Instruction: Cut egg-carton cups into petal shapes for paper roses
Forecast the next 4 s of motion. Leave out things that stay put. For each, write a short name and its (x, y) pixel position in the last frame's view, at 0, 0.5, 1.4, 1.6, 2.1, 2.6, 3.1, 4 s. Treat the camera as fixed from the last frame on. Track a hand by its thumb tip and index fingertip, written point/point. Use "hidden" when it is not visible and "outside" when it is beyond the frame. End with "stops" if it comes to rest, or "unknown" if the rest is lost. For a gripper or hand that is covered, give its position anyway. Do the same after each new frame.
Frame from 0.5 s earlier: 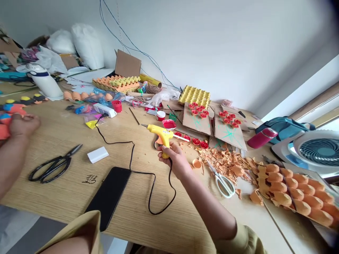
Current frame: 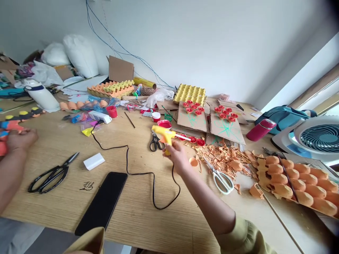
white-handled scissors: (218, 176) (218, 176) (217, 175) (217, 175) (218, 175) (216, 176) (221, 176) (209, 191)
yellow hot glue gun: (165, 135) (154, 141) stops
orange egg-carton cup: hidden (184, 167) (184, 167) (184, 167) (184, 167) (184, 167) (187, 165) (193, 162)
right hand: (166, 141)/(165, 139) (153, 144)/(154, 140) (221, 180)/(221, 176) (222, 181)/(222, 177) (222, 181)/(222, 178) (218, 183)/(221, 178) (222, 182)/(223, 179) (211, 199)/(209, 204)

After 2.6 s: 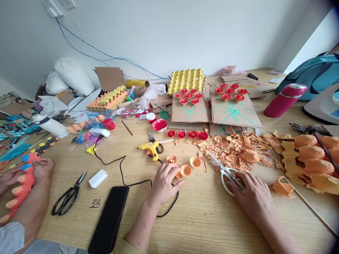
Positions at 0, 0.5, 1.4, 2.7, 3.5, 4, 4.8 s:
white-handled scissors: (227, 174) (232, 173) (216, 197) (216, 198) (217, 200) stops
orange egg-carton cup: (186, 170) (187, 169) (193, 164) (201, 171) (202, 171) (201, 172) (198, 171)
left hand: (182, 180)/(183, 171) (184, 175)/(188, 177) (189, 168)/(191, 165) (194, 173)/(197, 174) (214, 180)/(207, 182) stops
right hand: (229, 182)/(233, 175) (233, 181)/(235, 176) (216, 211)/(217, 213) (214, 208)/(217, 214) (216, 209)/(220, 216) stops

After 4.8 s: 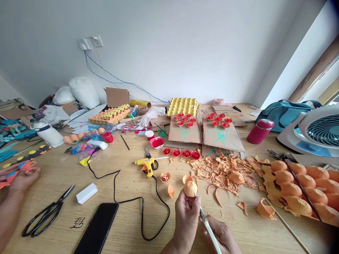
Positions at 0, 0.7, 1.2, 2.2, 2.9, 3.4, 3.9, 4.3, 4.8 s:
white-handled scissors: (205, 222) (202, 219) (209, 211) (226, 202) (226, 202) (207, 211) (205, 216) stops
orange egg-carton cup: (190, 188) (186, 183) (186, 186) (211, 209) (203, 194) (188, 181) (190, 182) (193, 185) (195, 187)
left hand: (203, 195)/(196, 201) (189, 189)/(189, 194) (183, 185)/(183, 186) (209, 207)/(209, 207) (206, 201)/(203, 205) (188, 187)/(188, 190) (191, 189)/(190, 191) (194, 191)/(194, 194) (195, 192)/(196, 197)
right hand: (203, 229)/(210, 239) (201, 230)/(202, 237) (209, 224)/(201, 223) (220, 210)/(215, 200) (218, 210)/(214, 205) (204, 226)/(207, 227) (204, 233)/(205, 231) (204, 231)/(204, 230) (205, 230)/(206, 233)

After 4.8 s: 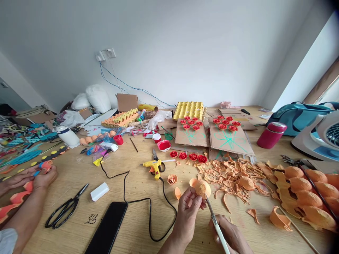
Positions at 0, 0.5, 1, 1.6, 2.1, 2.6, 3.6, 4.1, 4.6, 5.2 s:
left hand: (202, 195)/(203, 199) (205, 198)/(206, 202) (214, 205)/(209, 204) (206, 199)/(212, 203) (206, 200)/(212, 205) (208, 198)/(208, 202) (206, 197)/(208, 199) (204, 194)/(206, 202) (207, 196)/(208, 202) (215, 203)/(210, 204)

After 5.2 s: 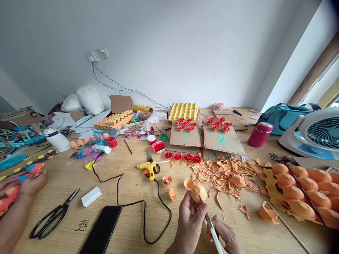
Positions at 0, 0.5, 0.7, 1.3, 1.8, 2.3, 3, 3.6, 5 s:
white-handled scissors: (210, 224) (209, 224) (207, 222) (209, 226) (212, 216) (206, 226) (210, 222) stops
orange egg-carton cup: (199, 193) (197, 192) (195, 188) (190, 186) (189, 187) (192, 192) (196, 190) (198, 190) (200, 191)
left hand: (207, 202)/(203, 203) (205, 200)/(202, 200) (195, 194)/(197, 197) (188, 189)/(191, 193) (186, 189)/(188, 190) (184, 188)/(189, 191) (196, 198)/(195, 199) (199, 199)/(199, 201) (202, 199)/(201, 204)
right hand: (208, 237)/(211, 242) (207, 235)/(211, 241) (207, 236)/(210, 243) (217, 239)/(207, 248) (216, 227)/(206, 235) (205, 241)/(207, 247) (207, 235)/(209, 236) (209, 232)/(211, 239) (209, 234)/(211, 239)

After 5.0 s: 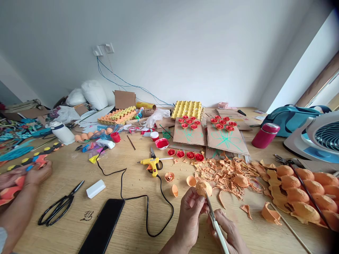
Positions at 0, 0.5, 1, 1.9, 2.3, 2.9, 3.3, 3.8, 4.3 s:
white-handled scissors: (213, 218) (213, 217) (212, 221) (211, 216) (231, 202) (233, 203) (238, 204) (226, 211) (210, 216)
orange egg-carton cup: (204, 188) (203, 188) (201, 190) (192, 186) (215, 208) (217, 206) (218, 203) (203, 188) (199, 183)
left hand: (206, 195)/(205, 201) (205, 195)/(205, 199) (211, 198)/(208, 196) (192, 190)/(192, 188) (213, 203)/(214, 211) (216, 207)/(215, 208) (223, 214)/(221, 211) (203, 195)/(202, 197) (197, 188)/(198, 188)
right hand: (212, 230)/(213, 235) (213, 230)/(215, 238) (211, 229)/(214, 237) (209, 229)/(213, 235) (223, 210)/(219, 202) (225, 211)/(221, 202) (225, 208)/(224, 201) (222, 217)/(217, 221) (210, 230)/(210, 234)

